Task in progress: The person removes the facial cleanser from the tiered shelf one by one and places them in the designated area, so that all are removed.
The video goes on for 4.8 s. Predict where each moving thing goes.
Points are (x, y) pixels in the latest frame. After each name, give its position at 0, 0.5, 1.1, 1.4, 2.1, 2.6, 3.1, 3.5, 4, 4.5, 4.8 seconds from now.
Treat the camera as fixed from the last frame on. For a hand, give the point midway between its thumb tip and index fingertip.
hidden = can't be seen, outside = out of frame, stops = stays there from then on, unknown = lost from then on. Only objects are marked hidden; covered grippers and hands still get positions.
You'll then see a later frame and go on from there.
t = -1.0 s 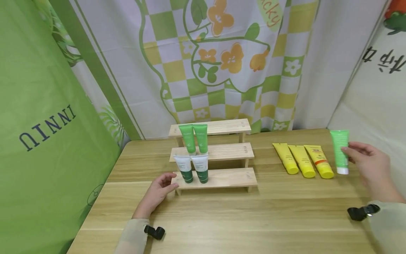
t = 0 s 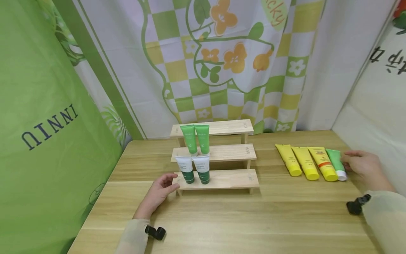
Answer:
light green tube with white cap: (203, 140) (203, 140) (203, 140) (203, 140) (203, 140) (203, 139) (207, 141) (219, 146) (239, 154) (255, 159) (265, 166)
right hand: (345, 155) (335, 149) (265, 144) (235, 147) (211, 137) (209, 138) (214, 138) (226, 143) (245, 149) (262, 154) (272, 159)

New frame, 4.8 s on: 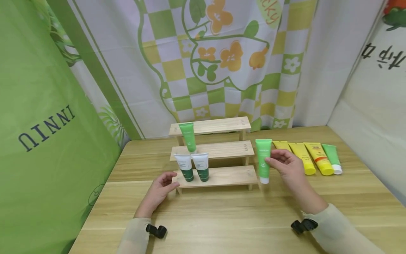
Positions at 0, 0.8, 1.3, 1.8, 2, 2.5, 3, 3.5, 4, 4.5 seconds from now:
light green tube with white cap: (263, 160) (300, 183) (303, 191) (304, 189) (299, 190) stops
right hand: (269, 155) (301, 175) (302, 181) (305, 180) (309, 178) (276, 168) (238, 157) (210, 139) (197, 132) (194, 131)

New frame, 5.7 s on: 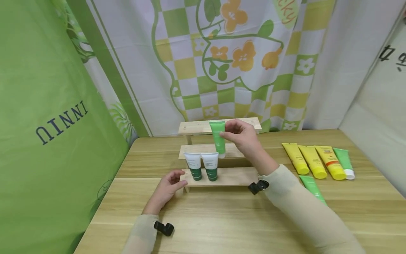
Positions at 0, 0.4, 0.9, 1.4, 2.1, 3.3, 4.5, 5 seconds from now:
light green tube with white cap: (219, 139) (243, 148) (291, 160) (316, 168) (337, 192) (333, 200) stops
right hand: (225, 131) (250, 140) (296, 151) (321, 158) (335, 176) (332, 180) (239, 167) (224, 161)

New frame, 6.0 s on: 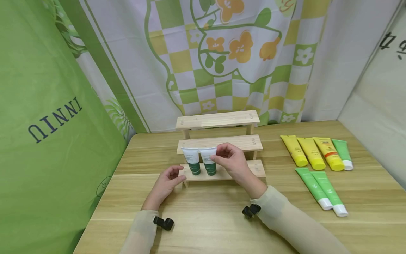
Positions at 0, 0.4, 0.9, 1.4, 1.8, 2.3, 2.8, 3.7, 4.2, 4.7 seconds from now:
white and dark green tube: (209, 162) (216, 163) (239, 160) (266, 161) (291, 166) (335, 167) (362, 172) (351, 191) (351, 190) (343, 190)
right hand: (216, 154) (223, 154) (246, 150) (272, 150) (296, 155) (338, 157) (362, 159) (345, 173) (346, 174) (350, 174)

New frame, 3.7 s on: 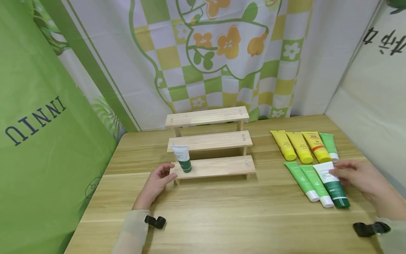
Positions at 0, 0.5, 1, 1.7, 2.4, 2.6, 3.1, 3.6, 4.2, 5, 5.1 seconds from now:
white and dark green tube: (183, 159) (183, 159) (183, 159) (183, 159) (183, 159) (183, 159) (183, 159) (183, 159) (202, 159) (299, 154) (314, 155)
right hand: (331, 166) (332, 167) (336, 167) (293, 158) (212, 161) (200, 160) (190, 154) (190, 152) (209, 149) (309, 147) (325, 147)

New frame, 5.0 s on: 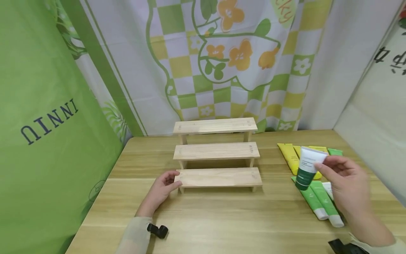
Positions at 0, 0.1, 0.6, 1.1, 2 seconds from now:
white and dark green tube: (308, 168) (324, 170) (370, 183) (366, 191) (361, 204)
right hand: (319, 161) (336, 162) (380, 171) unknown

